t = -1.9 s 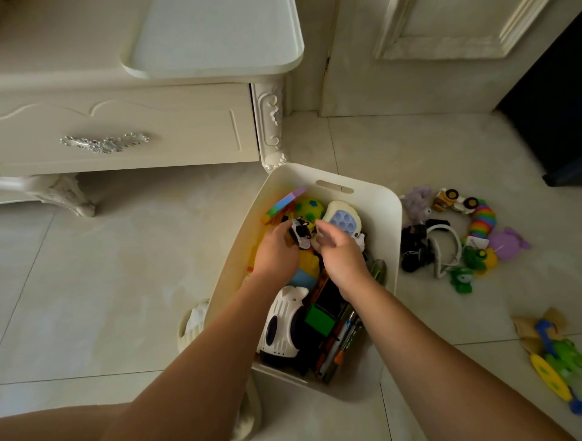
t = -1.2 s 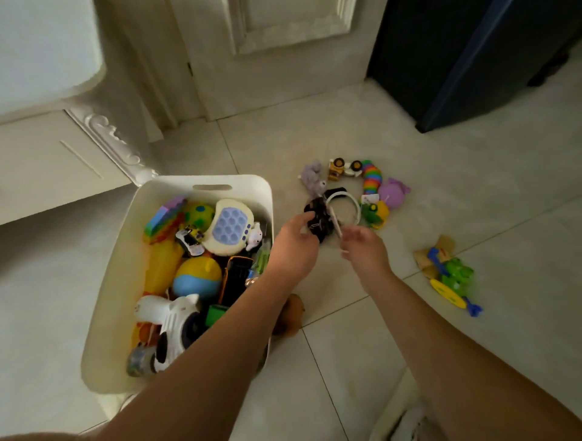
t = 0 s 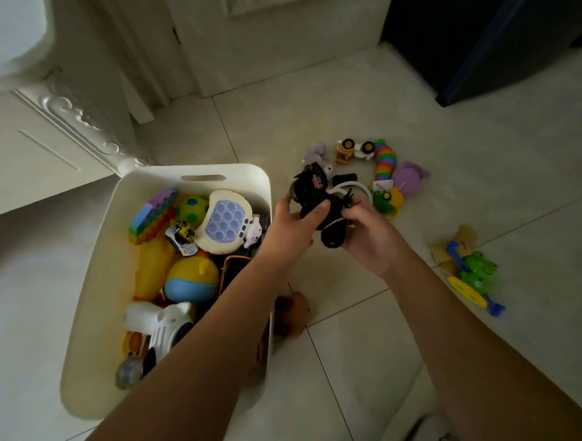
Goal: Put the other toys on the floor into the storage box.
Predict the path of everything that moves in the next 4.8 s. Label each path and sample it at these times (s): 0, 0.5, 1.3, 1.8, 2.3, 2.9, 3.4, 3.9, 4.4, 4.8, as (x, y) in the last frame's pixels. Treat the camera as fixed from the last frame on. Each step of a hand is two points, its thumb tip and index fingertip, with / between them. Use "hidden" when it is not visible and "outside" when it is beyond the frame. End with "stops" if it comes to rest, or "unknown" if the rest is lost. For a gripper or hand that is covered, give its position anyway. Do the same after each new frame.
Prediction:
black toy motorcycle: (320, 205) (273, 210) (233, 265) (241, 260) (240, 258) (232, 276) stops
orange animal toy: (291, 315) (289, 309) (317, 215) (238, 189) (237, 209) (256, 208) stops
green frog balance toy: (475, 275) (475, 275) (475, 275) (475, 275) (475, 275) (475, 275) (466, 273) (379, 240) (375, 241) (369, 231)
tan wooden toy piece: (454, 248) (454, 248) (454, 248) (454, 248) (454, 248) (454, 248) (454, 248) (454, 248) (456, 242) (417, 260)
left hand: (331, 206)/(305, 194) (260, 212)/(261, 202) (214, 279)/(203, 259) (216, 290)/(217, 255) (217, 259)/(223, 244) (393, 248)/(399, 225) (409, 266)/(412, 252) (386, 250)/(377, 250) (377, 245)/(373, 240) (372, 236)/(369, 231)
right hand: (339, 212)/(330, 200) (273, 320)/(286, 294) (305, 199)/(289, 196) (226, 197)/(225, 167) (245, 223)/(230, 207) (453, 255)/(473, 230) (452, 284)/(481, 270) (391, 257)/(383, 257) (424, 250)/(444, 236) (419, 266)/(427, 253)

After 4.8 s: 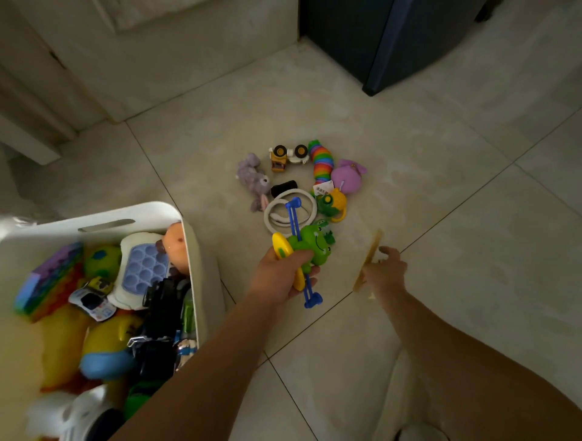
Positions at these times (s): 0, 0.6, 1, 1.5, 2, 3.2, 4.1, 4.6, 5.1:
green frog balance toy: (305, 249) (61, 288) outside outside outside (84, 332) stops
tan wooden toy piece: (368, 260) (210, 240) (36, 341) outside hidden hidden hidden hidden hidden
small green toy figure: (323, 233) (323, 233) (323, 233) (323, 233) (323, 233) (323, 233) (317, 232) (287, 240) (284, 229)
yellow and green corn toy: (332, 204) (332, 204) (332, 204) (332, 204) (332, 204) (332, 204) (332, 204) (334, 198) (326, 219)
left hand: (310, 253)/(307, 246) (80, 292)/(106, 262) outside outside outside/(5, 344) (8, 352)/(19, 305) (294, 241)/(287, 226) (289, 225)/(285, 225) (281, 207)/(282, 207)
right hand: (371, 267)/(377, 251) (223, 201)/(201, 218) (48, 306)/(42, 311) (23, 369)/(34, 339) outside (91, 305)/(77, 274) (309, 243)/(316, 218) (314, 200)/(317, 202) (307, 217)/(318, 209)

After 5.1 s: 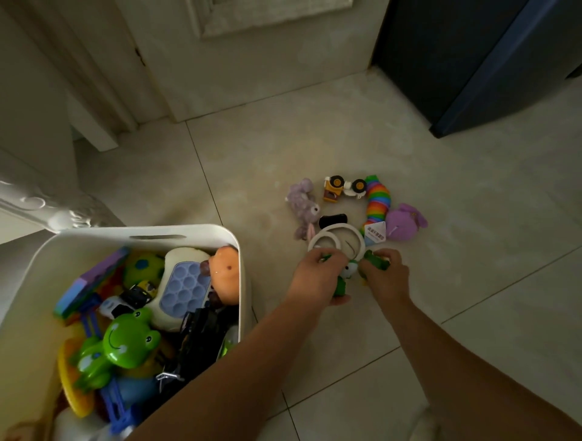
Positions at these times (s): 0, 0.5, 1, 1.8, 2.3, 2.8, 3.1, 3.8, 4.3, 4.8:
small green toy figure: (340, 275) (103, 279) (124, 307) (131, 286) (124, 288) stops
yellow and green corn toy: (374, 263) (216, 228) (176, 286) (175, 291) (182, 288) stops
round purple plush with tag: (403, 223) (403, 223) (403, 223) (403, 223) (403, 223) (397, 220) (377, 245) (325, 239) (303, 252) outside
rainbow slug toy: (377, 200) (377, 200) (377, 200) (377, 200) (377, 200) (377, 200) (377, 200) (377, 198) (366, 229) (63, 361)
left hand: (343, 252)/(343, 252) (114, 255)/(124, 248) (119, 313)/(134, 276) (97, 273)/(107, 260) (251, 219)/(268, 203) (341, 245)/(344, 222) (351, 263)/(337, 223) (348, 245)/(328, 222) (327, 258)/(313, 222) outside
right hand: (359, 260)/(371, 253) (186, 250)/(192, 212) (187, 283)/(171, 262) (179, 304)/(166, 276) (324, 222)/(326, 204) (383, 240)/(389, 217) (372, 234)/(378, 231) (357, 226)/(366, 216) (369, 222)/(375, 212) (121, 350)/(87, 328)

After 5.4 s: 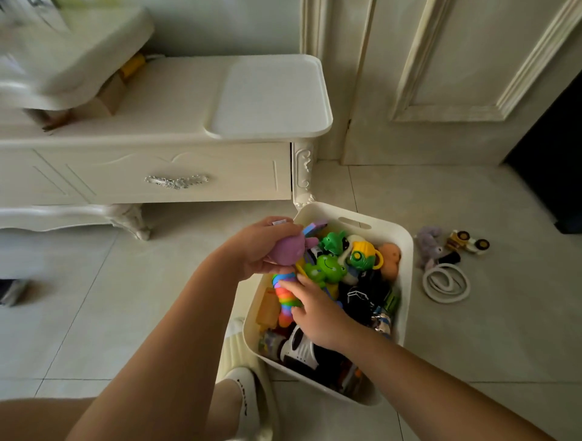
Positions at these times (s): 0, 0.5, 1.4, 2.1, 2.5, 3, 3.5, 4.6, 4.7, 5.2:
round purple plush with tag: (288, 248) (347, 285) (340, 369) stops
white coiled tube: (446, 283) (446, 283) (446, 283) (446, 283) (447, 288) (443, 279) (468, 269) (302, 290) (294, 281) (303, 263)
lilac plush rabbit: (428, 246) (428, 246) (428, 246) (428, 246) (429, 244) (430, 245) (455, 242) (314, 240) (302, 231) (313, 199)
small black and white toy car: (449, 259) (449, 259) (449, 259) (449, 259) (447, 269) (460, 267) (464, 269) hidden hidden hidden
yellow toy truck: (467, 242) (467, 242) (467, 242) (467, 242) (467, 242) (461, 241) (476, 246) (348, 295) (336, 296) (309, 329)
left hand: (303, 228)/(300, 225) (351, 253)/(353, 257) (398, 255)/(404, 249) (438, 258)/(424, 251) (436, 269)/(424, 263) (429, 266)/(422, 267) (460, 261)/(457, 251) (298, 257)/(310, 260) (291, 250)/(303, 252) (301, 234)/(315, 227)
right hand: (294, 305)/(279, 279) (345, 265)/(342, 261) (387, 283)/(387, 290) (462, 265)/(463, 256) (451, 263)/(458, 264) (475, 256)/(474, 242) (469, 257)/(469, 261) (348, 298)/(349, 306) (338, 299)/(340, 309) (324, 327)/(322, 322)

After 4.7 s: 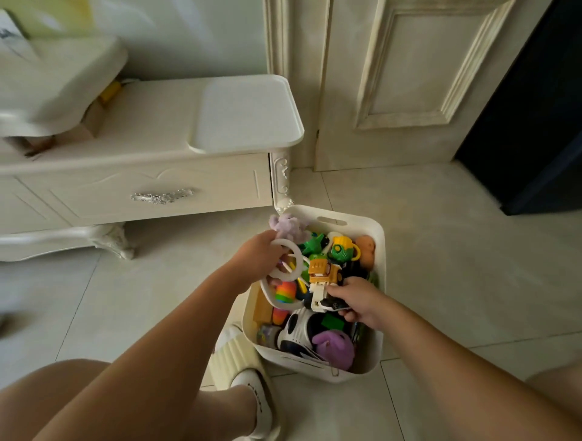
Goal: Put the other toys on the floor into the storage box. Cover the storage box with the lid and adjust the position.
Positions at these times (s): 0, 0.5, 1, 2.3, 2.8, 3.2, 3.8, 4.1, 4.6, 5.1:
white coiled tube: (286, 272) (291, 256) (295, 252) (311, 271) (307, 284) (310, 275) (366, 255) stops
lilac plush rabbit: (287, 228) (295, 199) (297, 200) (310, 242) (330, 283) (329, 278) (377, 261) stops
small black and white toy car: hidden hidden hidden (341, 271) (354, 281) (366, 270) (431, 263) stops
yellow toy truck: (323, 282) (307, 313) (269, 302) (339, 227) stops
white storage box: (316, 293) (316, 293) (316, 293) (316, 293) (316, 293) (316, 293) (316, 291) (315, 291) (372, 277) (395, 281)
left hand: (280, 245)/(290, 246) (287, 231)/(299, 224) (290, 229)/(299, 225) (312, 262)/(314, 259) (320, 303)/(316, 288) (324, 308)/(315, 287) (330, 341)/(323, 306) (305, 357)/(325, 311) (329, 296)/(335, 274) (334, 269)/(331, 271)
right hand: (325, 287)/(328, 295) (315, 310)/(313, 308) (272, 304)/(287, 285) (336, 260)/(340, 269) (348, 290)/(350, 284) (364, 272)/(367, 266) (371, 283)/(380, 252) (388, 292)/(386, 283) (425, 312)/(431, 305) (412, 325)/(411, 318)

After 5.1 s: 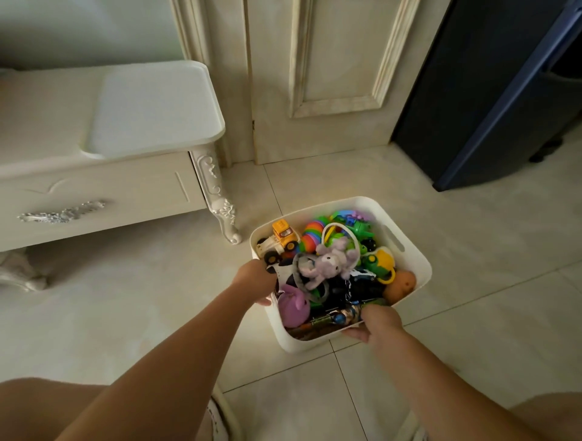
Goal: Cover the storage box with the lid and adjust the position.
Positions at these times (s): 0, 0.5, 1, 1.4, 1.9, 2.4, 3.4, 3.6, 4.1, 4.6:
white storage box: (336, 275) (332, 262) (332, 262) (332, 262) (332, 262) (332, 262) (332, 262) (332, 262) (332, 262) (341, 289)
white box lid: (155, 107) (155, 107) (155, 107) (151, 105) (224, 130) (334, 164) (341, 227) (336, 246) (336, 252) (335, 237)
left hand: (274, 272)/(271, 273) (260, 242)/(256, 243) (191, 168)/(198, 165) (175, 136)/(186, 147) (213, 180)/(217, 171) (233, 206)/(244, 200) (252, 229)/(250, 237) (263, 251)/(247, 251) (275, 263)/(263, 285) (277, 256)/(276, 272)
right hand: (357, 316)/(356, 308) (324, 300)/(318, 325) (279, 201)/(272, 202) (256, 173)/(249, 172) (296, 158)/(293, 162) (410, 148)/(386, 172) (413, 231)/(414, 233) (409, 254)/(418, 259) (411, 255)/(437, 260) (397, 249)/(420, 246)

